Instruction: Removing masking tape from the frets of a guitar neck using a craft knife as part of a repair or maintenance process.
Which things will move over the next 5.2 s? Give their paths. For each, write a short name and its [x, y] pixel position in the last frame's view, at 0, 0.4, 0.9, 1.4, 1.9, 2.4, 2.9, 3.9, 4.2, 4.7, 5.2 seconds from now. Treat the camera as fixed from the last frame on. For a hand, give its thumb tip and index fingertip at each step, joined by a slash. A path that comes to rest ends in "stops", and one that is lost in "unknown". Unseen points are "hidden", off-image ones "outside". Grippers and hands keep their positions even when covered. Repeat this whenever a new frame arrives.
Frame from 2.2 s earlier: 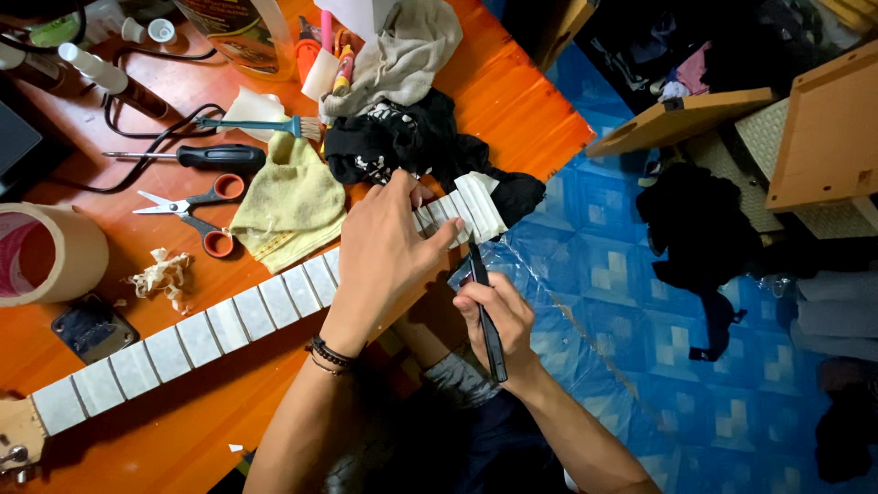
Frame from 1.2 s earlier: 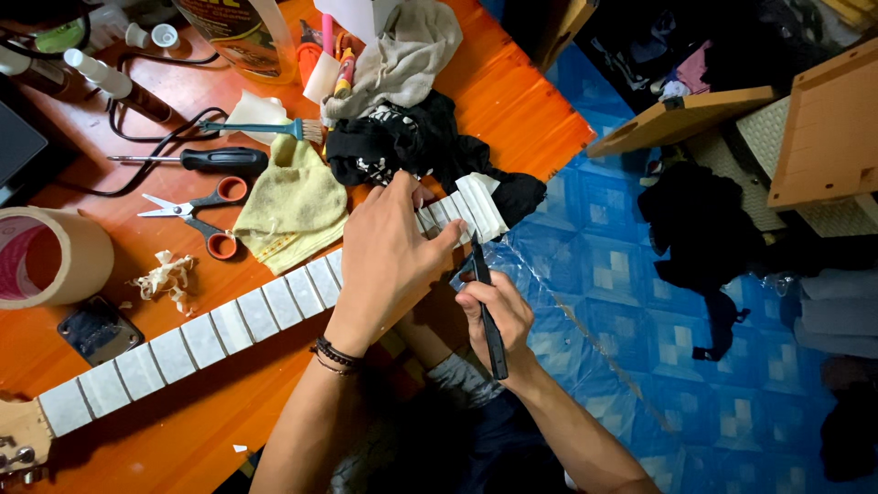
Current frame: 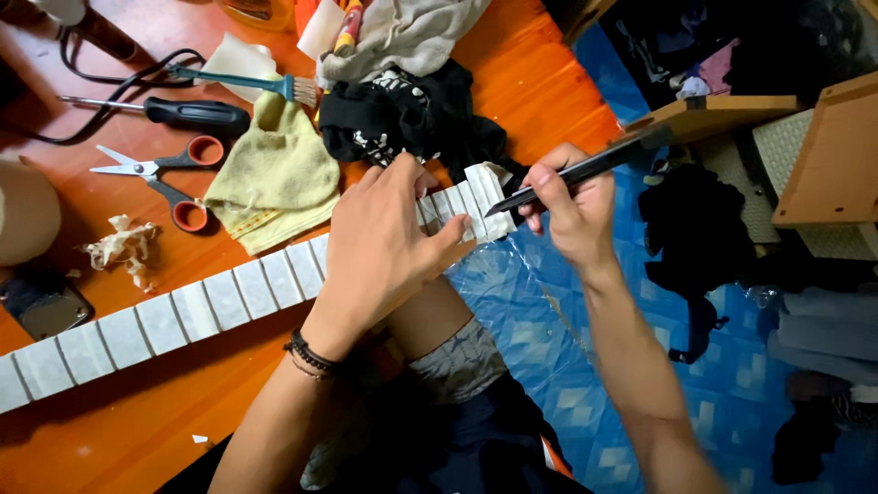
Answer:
black craft knife: [576, 173] [577, 177] [579, 180] [580, 182] [577, 182] [570, 180] [565, 179] [586, 260] [513, 315] [509, 304] [540, 250]
right hand: [534, 163]/[529, 185] [535, 167]/[524, 190] [536, 169]/[527, 191] [537, 172]/[527, 195] [534, 172]/[525, 196] [535, 170]/[526, 194] [530, 169]/[526, 193] [552, 240]/[540, 231] [475, 289]/[478, 276] [476, 274]/[476, 255] [501, 206]/[495, 200]

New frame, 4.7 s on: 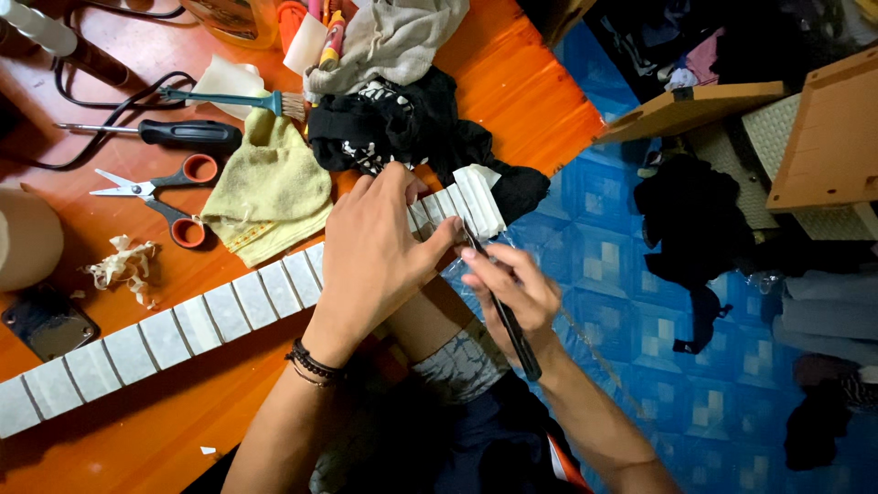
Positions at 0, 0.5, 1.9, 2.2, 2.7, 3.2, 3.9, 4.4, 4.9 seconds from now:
black craft knife: [501, 302] [526, 247] [500, 278] [502, 283] [505, 302] [504, 310] [492, 311] [496, 317] [520, 327]
right hand: [467, 274]/[465, 256] [485, 206]/[480, 201] [468, 233]/[460, 223] [471, 242]/[463, 228] [476, 256]/[465, 243] [480, 268]/[470, 258] [474, 280]/[463, 270] [474, 287]/[466, 274] [500, 298]/[494, 286]

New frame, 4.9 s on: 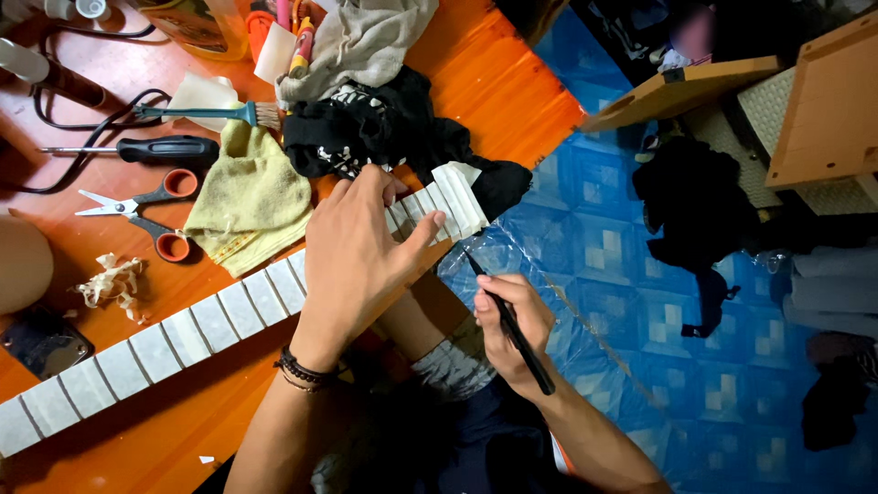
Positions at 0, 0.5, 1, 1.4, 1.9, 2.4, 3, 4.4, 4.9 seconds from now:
black craft knife: [508, 322] [496, 308] [493, 309] [505, 314] [518, 297] [490, 304] [486, 304] [476, 300] [478, 298]
left hand: [441, 217]/[394, 204] [450, 232]/[399, 202] stops
right hand: [486, 294]/[480, 283] [474, 281]/[471, 266] [468, 285]/[468, 273] [484, 297]/[482, 281] [489, 277]/[490, 259] [468, 277]/[464, 260] [470, 271]/[458, 263] [464, 278]/[451, 268] [462, 274]/[449, 268]

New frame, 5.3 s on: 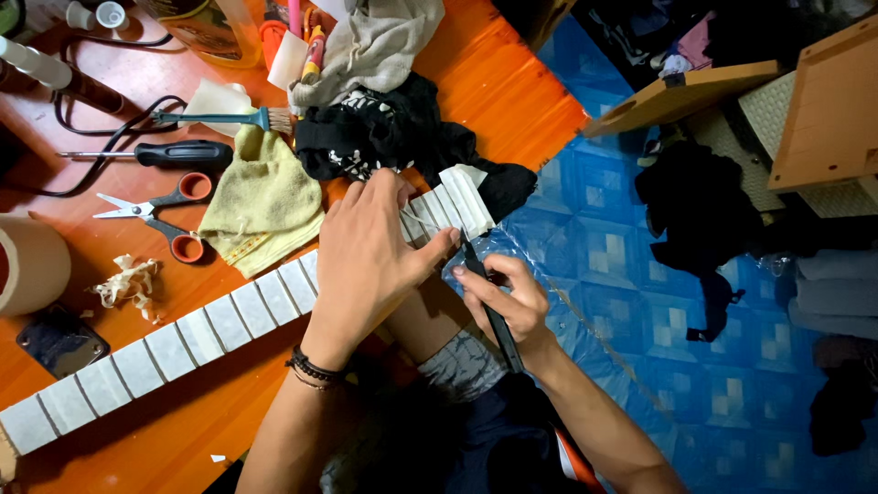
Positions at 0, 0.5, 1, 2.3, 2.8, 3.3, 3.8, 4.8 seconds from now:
black craft knife: [490, 302] [489, 300] [485, 299] [480, 300] [480, 299] [482, 300] [522, 288] [546, 210]
right hand: [472, 282]/[459, 268] [471, 277]/[457, 268] [470, 276]/[456, 268] [466, 280]/[453, 271] [463, 278]/[452, 271] [466, 277]/[456, 271] [494, 276]/[489, 265] [505, 206]/[496, 207]

